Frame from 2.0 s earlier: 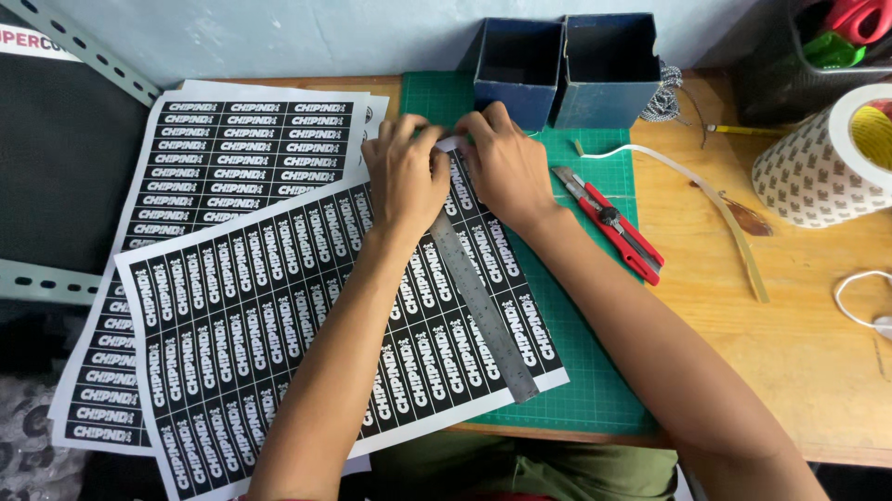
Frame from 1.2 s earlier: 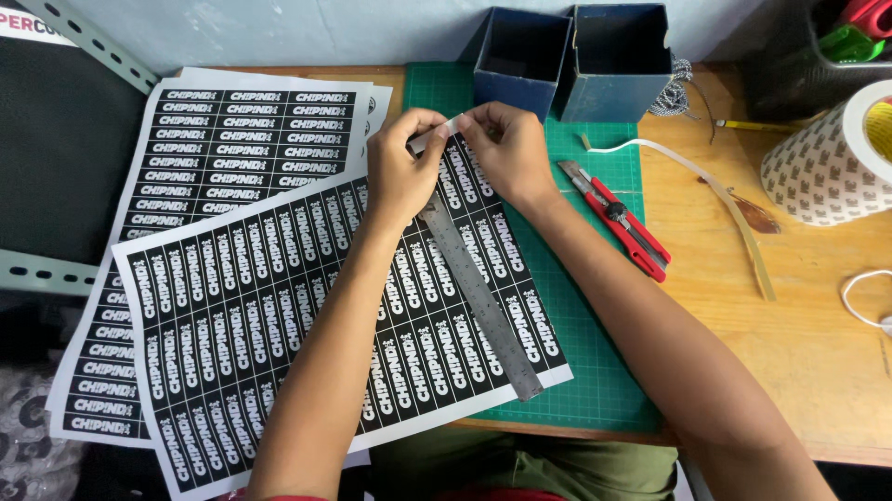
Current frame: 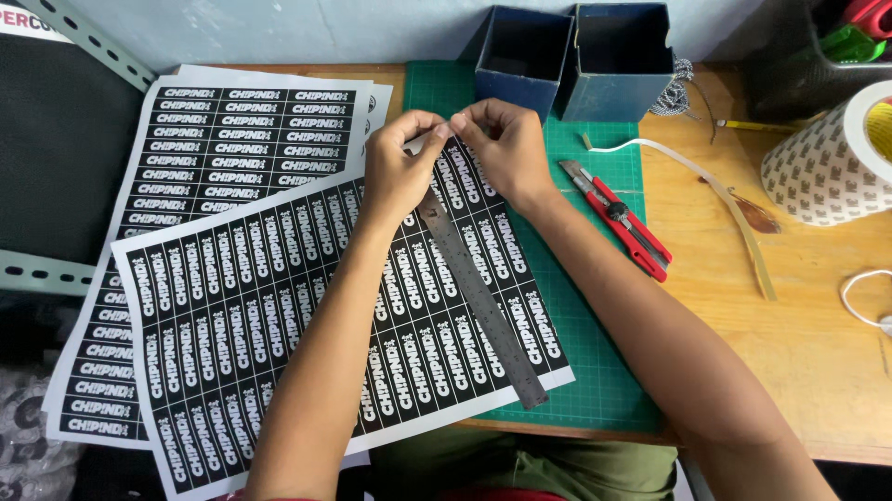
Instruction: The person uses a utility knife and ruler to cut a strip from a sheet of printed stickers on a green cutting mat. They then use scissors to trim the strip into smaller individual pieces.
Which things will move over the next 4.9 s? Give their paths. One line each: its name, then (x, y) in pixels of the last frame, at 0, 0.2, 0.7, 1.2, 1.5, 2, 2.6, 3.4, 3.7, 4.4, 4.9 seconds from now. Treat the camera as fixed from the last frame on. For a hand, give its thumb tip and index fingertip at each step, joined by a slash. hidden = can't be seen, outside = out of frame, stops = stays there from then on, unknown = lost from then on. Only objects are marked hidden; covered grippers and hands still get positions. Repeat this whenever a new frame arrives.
left hand: (444, 129)/(450, 130) (445, 129)/(451, 130) (446, 128)/(454, 129) (445, 129)/(450, 130) (458, 145)/(459, 129) (453, 143)/(456, 121) (453, 142)/(456, 122) (443, 135)/(446, 129) (445, 134)/(447, 130) (443, 122)/(451, 126) (445, 121)/(451, 124)
right hand: (454, 119)/(453, 126) (455, 120)/(453, 126) (457, 120)/(454, 129) (471, 109)/(463, 126) (469, 126)/(465, 136) (478, 139)/(474, 148) (466, 124)/(459, 130) (457, 125)/(448, 133) (454, 125)/(449, 128) (461, 117)/(457, 122) (464, 117)/(459, 123)

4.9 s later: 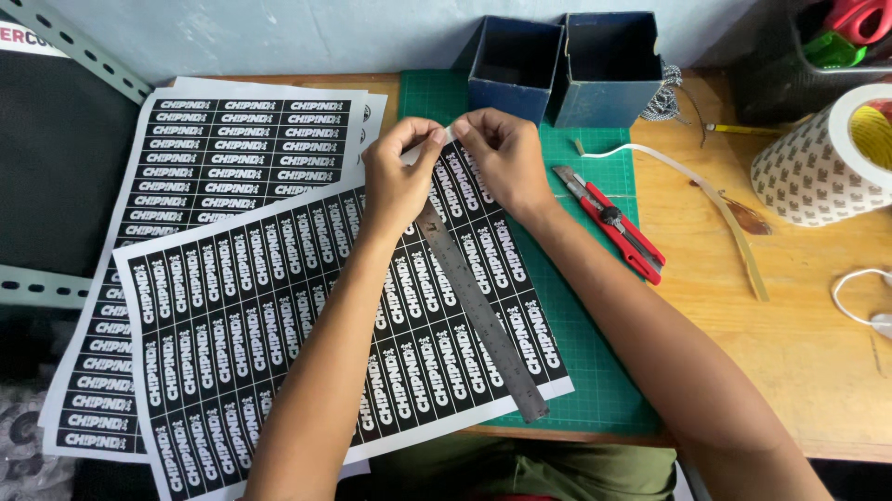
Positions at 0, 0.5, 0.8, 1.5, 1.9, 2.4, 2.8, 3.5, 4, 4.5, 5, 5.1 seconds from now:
steel ruler: (481, 309) (476, 302) (469, 286) (467, 271) (478, 260) stops
left hand: (440, 131)/(447, 133) (403, 117)/(411, 93) (379, 114)/(391, 118) (439, 227)/(424, 166) (429, 216)/(418, 165) (465, 235)/(433, 174) (478, 256)/(433, 175) (485, 266)/(432, 176) (485, 266)/(432, 175) (487, 269)/(434, 177) stops
right hand: (460, 126)/(454, 133) (427, 294)/(420, 267) (421, 286)/(430, 229) (442, 261)/(436, 213) (455, 233)/(440, 203) (461, 268)/(460, 224) (498, 252)/(478, 218) (515, 316)/(481, 214) stops

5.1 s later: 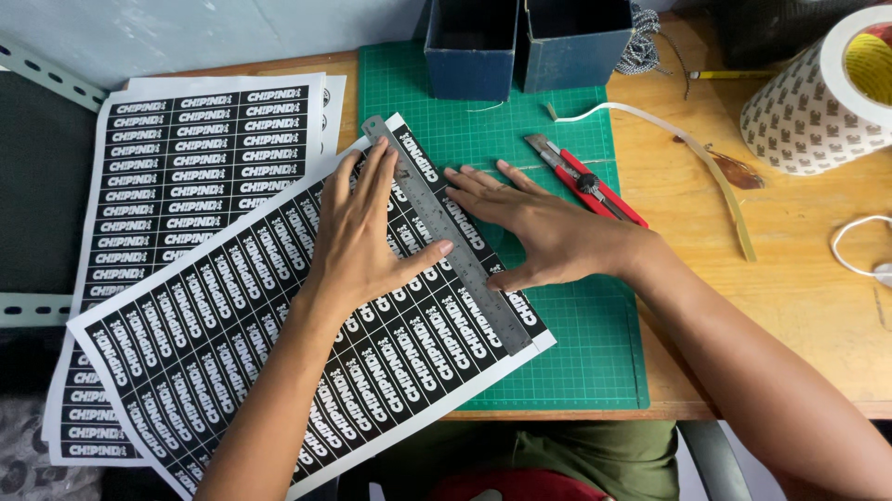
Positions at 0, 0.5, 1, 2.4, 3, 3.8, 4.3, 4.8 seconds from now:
red utility knife: (590, 188) (590, 188) (590, 188) (590, 188) (582, 175) (430, 153) (422, 155) (427, 167)
left hand: (457, 250)/(393, 155) (469, 266)/(398, 157) (468, 267)/(398, 157) (466, 257)/(398, 155) stops
right hand: (487, 294)/(444, 190) (488, 292)/(442, 190) (487, 292)/(444, 192) (490, 290)/(446, 191) (553, 187)/(591, 148) (413, 153)/(423, 147) (407, 150)/(413, 147) (424, 165)/(419, 161)

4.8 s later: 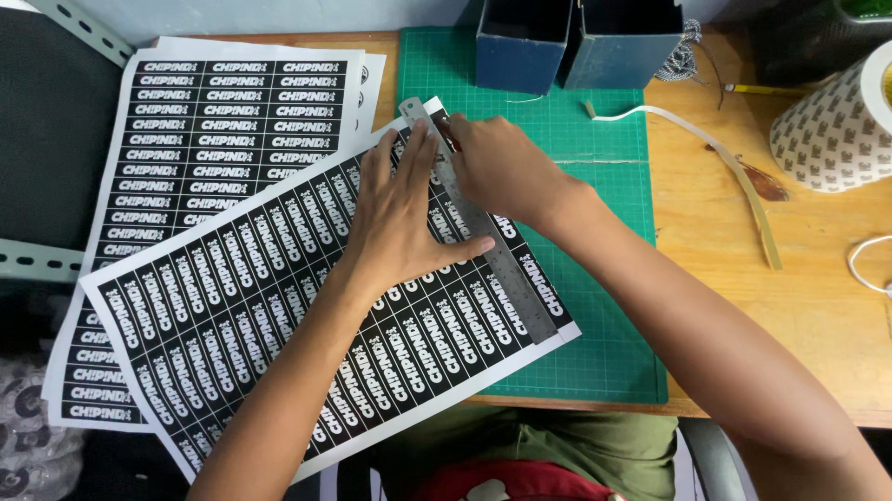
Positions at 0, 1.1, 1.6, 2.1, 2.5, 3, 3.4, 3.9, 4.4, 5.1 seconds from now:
red utility knife: (467, 153) (474, 157) (509, 220) (518, 233) (520, 228) (519, 231) (520, 233) (516, 228) (514, 229) (545, 295)
right hand: (463, 150)/(457, 147) (482, 164)/(464, 157) (502, 227)/(501, 219) (508, 245)/(500, 206) (517, 235)/(511, 232) (518, 241)/(512, 228) (507, 245)/(501, 196) (526, 233)/(521, 235) (516, 236)/(514, 228) (554, 319)/(528, 252)

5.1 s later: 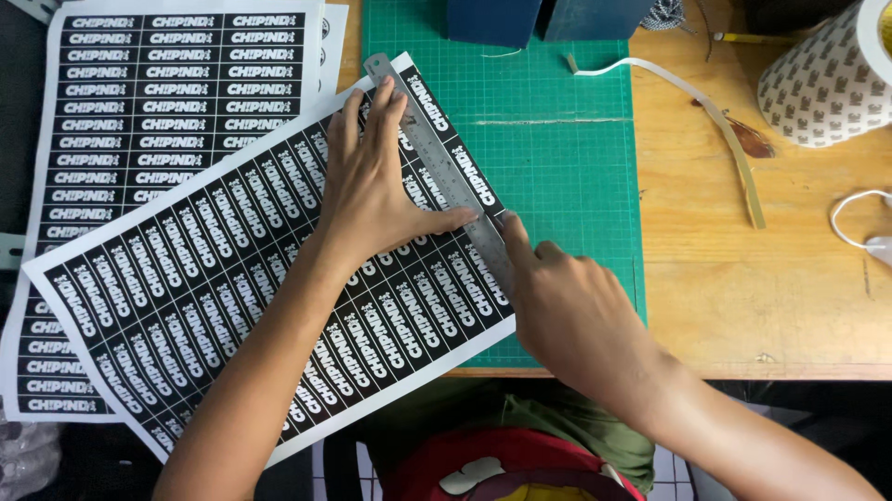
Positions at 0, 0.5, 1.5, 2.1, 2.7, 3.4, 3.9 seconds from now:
red utility knife: (530, 260) (549, 295) (610, 381) (618, 145) (650, 153) stops
left hand: (474, 218)/(401, 93) (476, 219)/(402, 97) (475, 216)/(403, 95) (448, 173)/(393, 98) (417, 149)/(392, 103) stops
right hand: (540, 285)/(512, 215) (544, 319)/(529, 250) (616, 417)/(590, 337) (581, 154)/(588, 107) (434, 86)/(407, 62) (387, 65)/(401, 48) (402, 51)/(420, 68)

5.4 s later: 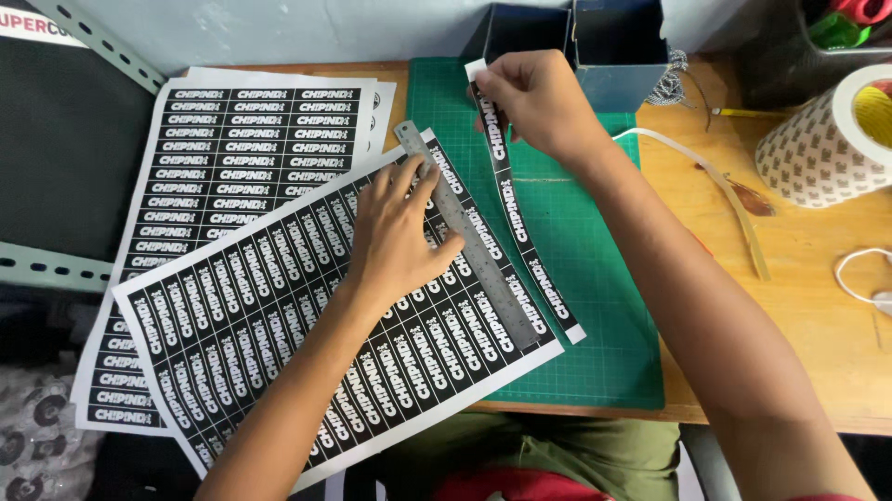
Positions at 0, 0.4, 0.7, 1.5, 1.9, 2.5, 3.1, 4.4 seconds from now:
black and white printed sticker sheet: (341, 310) (299, 325) (333, 306) (354, 282) stops
narrow printed sticker strip: (513, 216) (530, 174) (514, 124) (505, 193) (516, 210) (518, 211) (500, 207) (454, 244)
red-handled scissors: (859, 8) (859, 8) (859, 8) (859, 8) outside outside (657, 149) (605, 176)
left hand: (463, 232)/(437, 169) (460, 255)/(440, 177) (413, 248)/(450, 174) (530, 171)/(527, 197) (543, 189)/(540, 213) (543, 185)/(545, 199) (524, 177)/(531, 176) (552, 215)/(544, 220)
right hand: (475, 73)/(481, 105) (511, 10)/(497, 44) outside (759, 61)/(764, 63) outside outside (608, 192)/(607, 140) (555, 211)/(568, 182)

